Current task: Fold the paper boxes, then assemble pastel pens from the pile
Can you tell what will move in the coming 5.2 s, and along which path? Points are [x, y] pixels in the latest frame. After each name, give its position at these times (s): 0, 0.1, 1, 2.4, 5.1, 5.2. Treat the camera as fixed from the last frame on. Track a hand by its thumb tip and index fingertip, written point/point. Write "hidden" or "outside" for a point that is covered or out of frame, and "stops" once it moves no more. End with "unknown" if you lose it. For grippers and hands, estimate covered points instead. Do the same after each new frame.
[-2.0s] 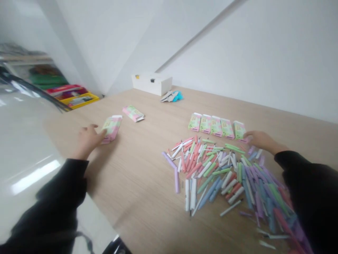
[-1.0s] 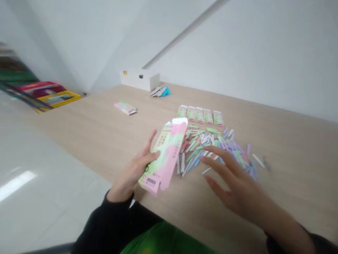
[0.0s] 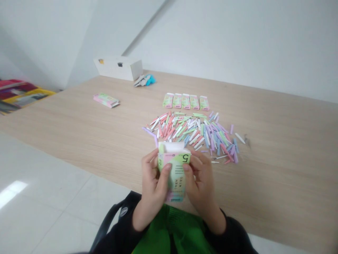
green and pink paper box: [175, 171] [175, 172] [172, 178] [173, 187] [185, 99] [185, 99]
green and pink paper box: [107, 100] [107, 100] [107, 100] [107, 100] [86, 116] [98, 114]
left hand: [167, 164]/[157, 150] [166, 165]/[162, 150] [164, 172]/[166, 159] [167, 176]/[174, 165] [92, 111]/[90, 111] [101, 112]/[100, 111]
right hand: [186, 166]/[183, 157] [187, 166]/[187, 155] [184, 169]/[181, 152] [181, 174]/[175, 173] [228, 137]/[224, 136] [227, 141]/[224, 139]

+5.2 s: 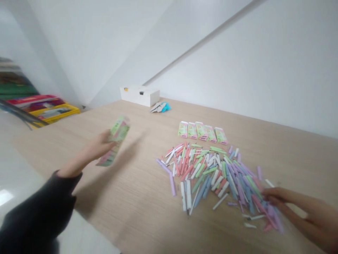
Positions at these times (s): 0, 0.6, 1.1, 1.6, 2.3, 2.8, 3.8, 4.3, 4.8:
green and pink paper box: [115, 141] [224, 247] outside outside outside outside [258, 145] [211, 132] [211, 132]
left hand: [118, 140]/[117, 138] [192, 230]/[192, 205] [199, 242]/[197, 213] [194, 248]/[191, 231] outside outside/[195, 231] [151, 203]/[154, 199] unknown
right hand: [270, 202]/[264, 198] [217, 238]/[224, 211] [221, 248]/[242, 223] [221, 250]/[224, 230] outside outside [272, 156]/[270, 148] [216, 134]/[214, 132] [227, 136]/[221, 132]

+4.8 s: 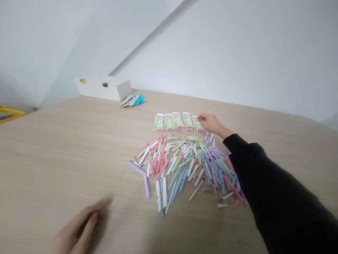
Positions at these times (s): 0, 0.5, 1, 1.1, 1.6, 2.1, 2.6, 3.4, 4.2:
purple pen: [137, 168] [137, 168] [137, 168] [137, 168] [137, 168] [137, 168] [139, 168] [130, 164] [128, 164]
right hand: [202, 123]/[196, 120] [249, 158]/[249, 157] [244, 164]/[241, 164] [240, 165]/[238, 165] [238, 163]/[236, 162] [242, 162]/[242, 158] [228, 172]/[224, 166] [218, 179]/[213, 176] [164, 193]/[156, 193]

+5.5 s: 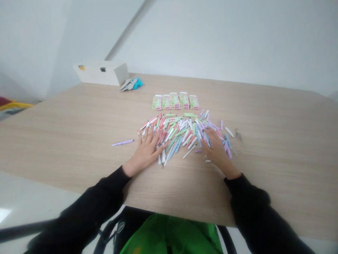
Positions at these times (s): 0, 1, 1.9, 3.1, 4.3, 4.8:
left hand: [164, 144]/[161, 130] [159, 136]/[162, 129] [161, 136]/[163, 129] [158, 133]/[161, 130] [156, 130]/[158, 125] [156, 130]/[158, 128]
right hand: [202, 138]/[201, 130] [197, 112]/[194, 109] [175, 138]/[173, 129] [177, 121]/[171, 123] [174, 118]/[173, 121] [173, 115]/[169, 116]

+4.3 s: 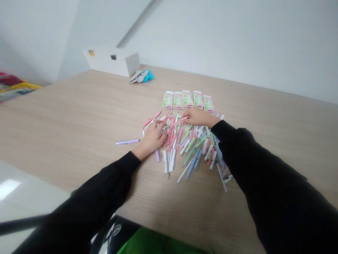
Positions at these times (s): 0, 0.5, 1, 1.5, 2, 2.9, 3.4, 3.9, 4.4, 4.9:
pink pen: [181, 121] [184, 115] [184, 118] [190, 159] [195, 154] [190, 150] [188, 151] [190, 151] [188, 155] [190, 156]
left hand: [165, 131]/[168, 126] [165, 131]/[167, 129] [170, 130]/[172, 119] [183, 156]/[186, 151] [176, 150]/[180, 147] [181, 141]/[185, 148] [181, 137]/[184, 149] [181, 138]/[182, 148] [183, 142]/[183, 153] [184, 156]/[185, 155]
right hand: [186, 120]/[185, 124] [186, 117]/[180, 117] [185, 121]/[181, 121] [191, 160]/[187, 167] [195, 160]/[191, 160] [195, 158]/[188, 152] [194, 158]/[187, 152] [195, 158]/[196, 155] [191, 159]/[188, 160] [190, 159]/[195, 160]

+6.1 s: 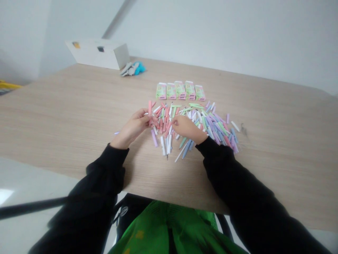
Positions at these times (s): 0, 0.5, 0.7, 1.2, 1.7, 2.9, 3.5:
pink pen: [150, 113] [142, 109] [144, 109] [150, 112] [157, 115] [164, 121] [157, 124]
small pink pen cap: hidden hidden hidden hidden [171, 97] [166, 113] hidden
left hand: [154, 117]/[154, 115] [146, 114]/[144, 112] [147, 115]/[146, 113] [151, 119]/[151, 115] [162, 122]/[161, 119] [165, 122]/[163, 133] [161, 116]/[156, 126]
right hand: [175, 125]/[173, 128] [167, 112]/[164, 114] [159, 116]/[159, 117] [158, 115]/[159, 114] [173, 97]/[172, 101] [167, 113]/[165, 117] [173, 118]/[171, 115]

